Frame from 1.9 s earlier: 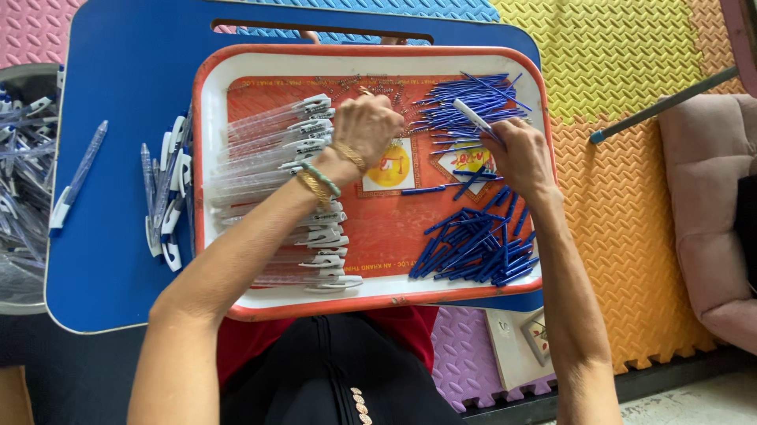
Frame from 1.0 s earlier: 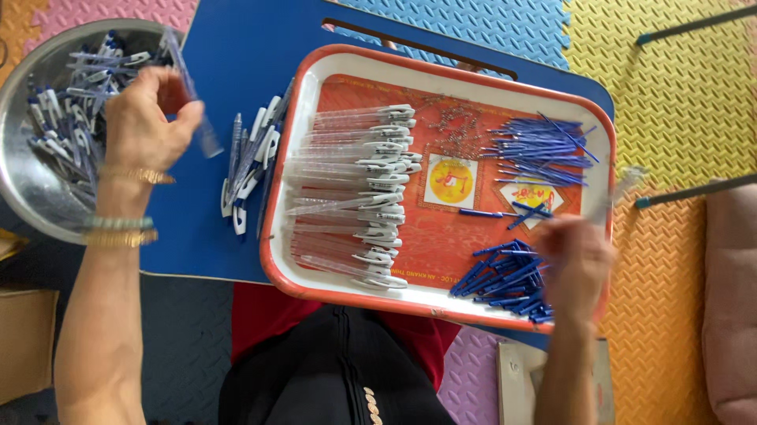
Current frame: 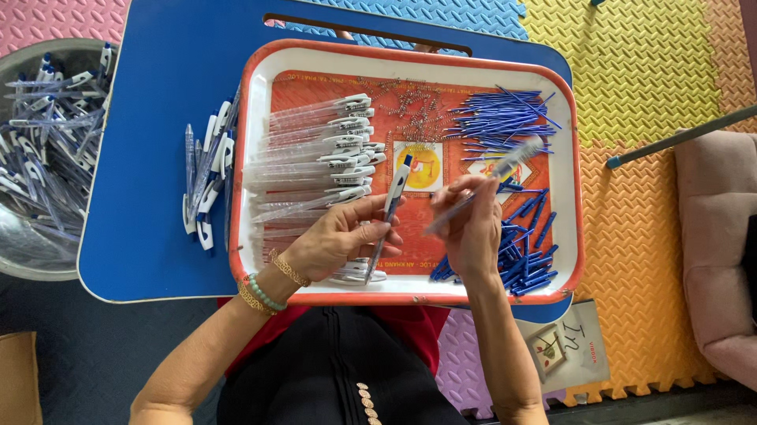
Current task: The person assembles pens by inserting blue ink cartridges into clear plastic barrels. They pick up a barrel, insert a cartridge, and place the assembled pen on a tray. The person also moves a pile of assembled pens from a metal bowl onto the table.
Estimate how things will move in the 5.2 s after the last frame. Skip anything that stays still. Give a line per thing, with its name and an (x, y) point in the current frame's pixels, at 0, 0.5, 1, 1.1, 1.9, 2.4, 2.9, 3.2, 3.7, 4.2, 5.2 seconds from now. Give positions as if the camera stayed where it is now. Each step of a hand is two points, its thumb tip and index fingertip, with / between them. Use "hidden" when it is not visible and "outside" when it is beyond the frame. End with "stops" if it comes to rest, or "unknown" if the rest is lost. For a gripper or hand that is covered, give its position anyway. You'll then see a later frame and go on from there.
clear pen with white clip and blue button: (485, 187) (482, 221) (484, 238) (479, 253) (501, 134) (553, 165) (470, 162) (538, 144) (564, 141) (616, 155) (439, 166)
clear pen with white clip: (388, 218) (388, 222) (390, 227) (390, 226) (383, 256) (376, 227) (360, 170) (351, 137) (351, 157) (328, 154) hidden
clear pen with white clip: (189, 177) (189, 177) (189, 177) (189, 177) (189, 177) (189, 177) (189, 177) (189, 177) (189, 177) (186, 165) (328, 205)
thin blue ink cartridge: hidden hidden hidden hidden hidden hidden hidden (461, 155) (493, 156) hidden hidden
left hand: (389, 226)/(402, 201) (391, 227)/(402, 203) (395, 231)/(405, 204) (397, 231)/(404, 204) (394, 257)/(407, 231) (383, 230)/(400, 206) (401, 165)/(400, 170) (357, 142)/(361, 150) (357, 157)/(357, 161) (202, 142)/(195, 120) (301, 218)/(297, 204)
right hand: (497, 179)/(455, 188) (417, 210)/(430, 208) (407, 215)/(423, 216) (398, 219)/(416, 223) (468, 154)/(461, 177) (522, 169)/(536, 163) (437, 172)/(425, 170) (496, 158)/(490, 161) (531, 144)/(525, 149) (585, 139)/(552, 159) (404, 181)/(385, 181)

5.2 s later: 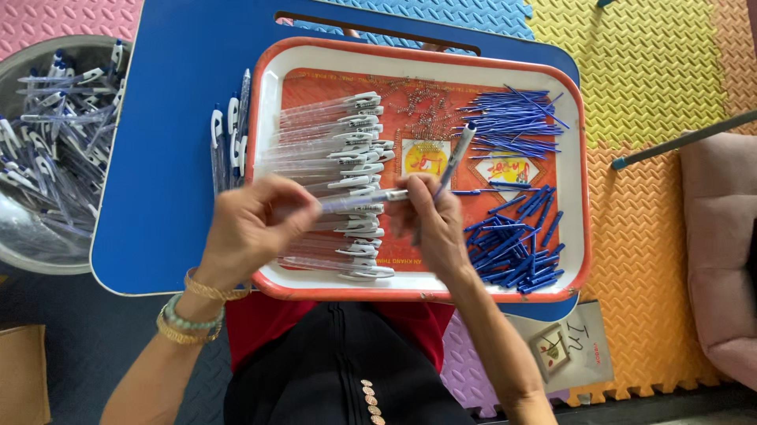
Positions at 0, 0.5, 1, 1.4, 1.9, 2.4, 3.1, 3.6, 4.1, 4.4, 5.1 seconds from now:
clear pen with white clip and blue button: (452, 165) (499, 199) (478, 229) (480, 238) (517, 236) (528, 155) (572, 174) (591, 219) (588, 212) (570, 201) (585, 216)
clear pen with white clip: (343, 203) (375, 222) (381, 221) (385, 219) (385, 218) (384, 230) (424, 224) (466, 143) (429, 125) (400, 111) hidden
blue plastic pen plunger: hidden hidden hidden hidden hidden (453, 188) (503, 202) hidden hidden hidden hidden
left hand: (317, 215)/(313, 201) (381, 243)/(388, 207) (388, 236)/(393, 202) (393, 234)/(395, 196) (389, 226)/(397, 198) (390, 237)/(404, 209) (434, 237)/(435, 225) (469, 156)/(470, 148) (433, 110)/(409, 119) (381, 101)/(383, 101) (220, 165)/(209, 144)
right hand: (417, 180)/(398, 180) (484, 187)/(443, 209) (405, 213)/(419, 213) (406, 213)/(419, 215) (451, 198)/(435, 202) (484, 165)/(465, 183) (537, 184)/(518, 192) (559, 236)/(553, 226) (561, 226)/(546, 222) (549, 220)/(532, 218) (593, 225)/(547, 223)

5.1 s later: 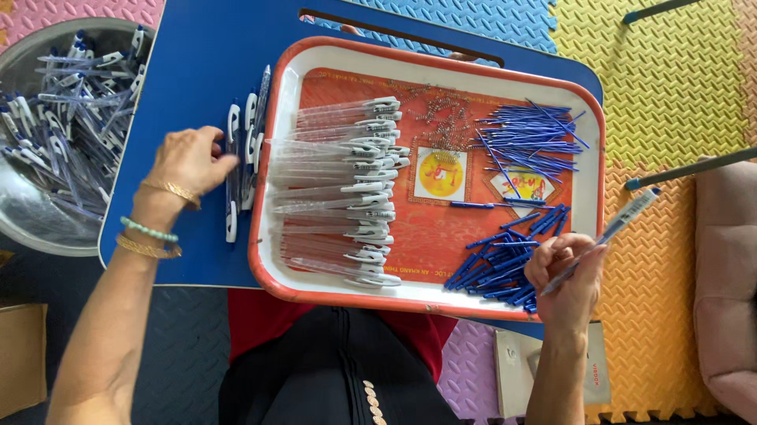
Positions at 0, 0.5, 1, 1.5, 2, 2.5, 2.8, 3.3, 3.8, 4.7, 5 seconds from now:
clear pen with white clip and blue button: (601, 240) (577, 247) (454, 221) (514, 212) (506, 256) (505, 273) (473, 330) (516, 209) (582, 213) (557, 181) (570, 174)
clear pen with white clip: (232, 187) (202, 173) (367, 222) (398, 243) (402, 241) (404, 244) (403, 242) (413, 247) (394, 232) (429, 112) (424, 103)
thin blue ink cartridge: hidden hidden hidden hidden hidden hidden hidden hidden hidden (483, 172) (502, 176)
left hand: (233, 159)/(223, 136) (219, 148)/(217, 131) (353, 221)/(340, 215) (407, 255)/(422, 230) (412, 252)/(424, 225) (416, 254)/(424, 221) (415, 253)/(421, 222) (414, 255)/(430, 230) (402, 240)/(416, 220) (444, 121)/(428, 138) (426, 135)/(417, 122)
right hand: (609, 249)/(561, 243) (557, 241)/(529, 244) (438, 216)/(417, 218) (474, 208)/(451, 209) (431, 235)/(446, 236) (421, 238)/(439, 240) (413, 248)/(417, 256) (470, 208)/(458, 227) (551, 215)/(537, 234) (508, 189)/(502, 193) (535, 182)/(525, 190)

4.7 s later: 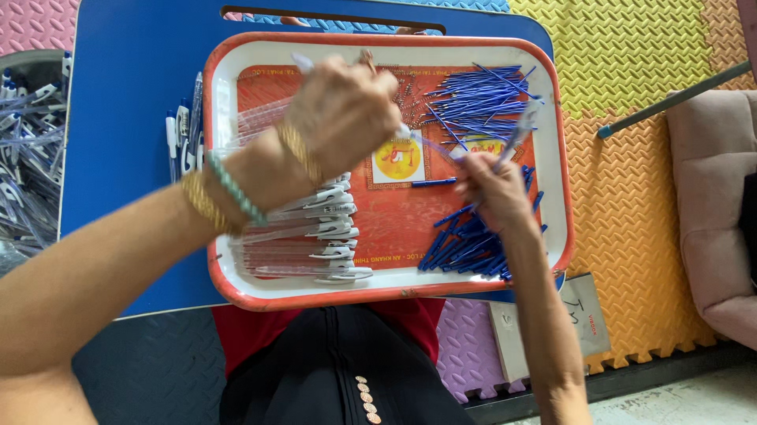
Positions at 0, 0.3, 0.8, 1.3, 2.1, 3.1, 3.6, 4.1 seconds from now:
clear pen with white clip and blue button: (511, 144) (523, 135) (543, 100) (576, 158) (447, 223) (483, 209) (436, 151) (440, 148)
clear pen with white clip: (351, 97) (355, 87) (277, 155) hidden hidden hidden hidden hidden
clear pen with white clip: (173, 163) (173, 163) (173, 163) (168, 185) (342, 225) (345, 235) (364, 235) (365, 227)
thin blue ink cartridge: (438, 148) (457, 148) hidden hidden hidden hidden hidden hidden
left hand: (379, 103)/(366, 123) (371, 119)/(358, 107) (284, 181)/(288, 161) (166, 166)/(171, 153) (358, 226)/(365, 190) (361, 230)/(370, 209) (378, 235)/(392, 208) (376, 228)/(387, 203)
right hand: (465, 160)/(460, 166) (490, 149)/(483, 159) (525, 111)/(520, 98) (549, 146)/(512, 164) (373, 208)/(385, 202) (408, 187)/(394, 192) (406, 174)/(397, 190) (409, 171)/(400, 188)

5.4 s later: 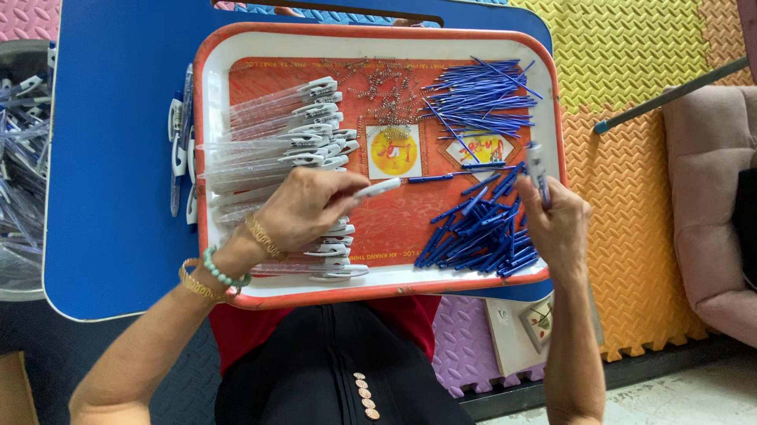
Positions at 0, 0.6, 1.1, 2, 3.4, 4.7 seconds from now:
clear pen with white clip and blue button: (539, 177) (488, 126) (492, 119) (560, 110) (483, 216) (420, 281)
clear pen with white clip: (345, 198) (353, 108) (343, 106) (313, 159) hidden hidden
clear pen with white clip: (176, 156) (176, 156) (176, 156) (176, 156) (261, 191) (362, 221)
left hand: (357, 200)/(371, 189) (393, 125)/(389, 136) (368, 117)/(364, 121) (329, 173)/(340, 155) (268, 203)/(274, 167) (369, 223)/(376, 192)
right hand: (522, 180)/(528, 207) (446, 153)/(440, 154) (475, 138)/(473, 136) (528, 127)/(513, 144) (412, 214)/(416, 212) (369, 225)/(368, 228)

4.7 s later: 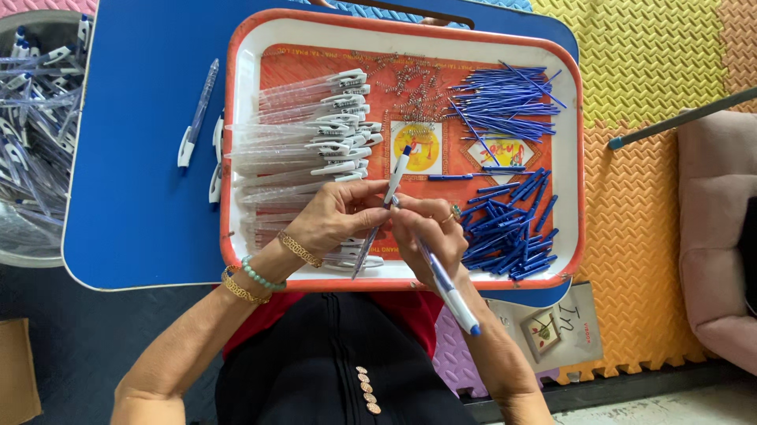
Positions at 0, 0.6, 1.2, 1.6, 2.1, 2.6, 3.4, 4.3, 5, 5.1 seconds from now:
clear pen with white clip and blue button: (440, 274) (485, 247) (451, 286) (496, 158) (598, 130) (492, 146) (555, 125) (546, 122) (386, 183) (422, 169)
clear pen with white clip: (382, 213) (391, 216) (392, 216) (392, 221) (373, 226) (389, 165) (373, 103) hidden hidden hidden
clear pen with white clip: (199, 114) (199, 114) (199, 114) (199, 114) (199, 114) (199, 114) (199, 114) (200, 109) (184, 128) (244, 162)
left hand: (391, 214)/(399, 184) (396, 220)/(405, 191) (401, 218)/(406, 187) (396, 224)/(412, 200) (379, 229)/(396, 205) (410, 163)/(412, 166) (377, 112)/(381, 111) (207, 114)/(195, 87) (213, 143)/(206, 126) (266, 170)/(261, 157)
right hand: (393, 214)/(394, 217) (407, 203)/(420, 207) (402, 217)/(407, 223) (446, 169)/(429, 162) (564, 146)/(545, 169) (461, 159)/(433, 159) (520, 142)/(515, 151) (528, 130)/(528, 123) (371, 195)/(374, 200) (391, 181)/(369, 186)

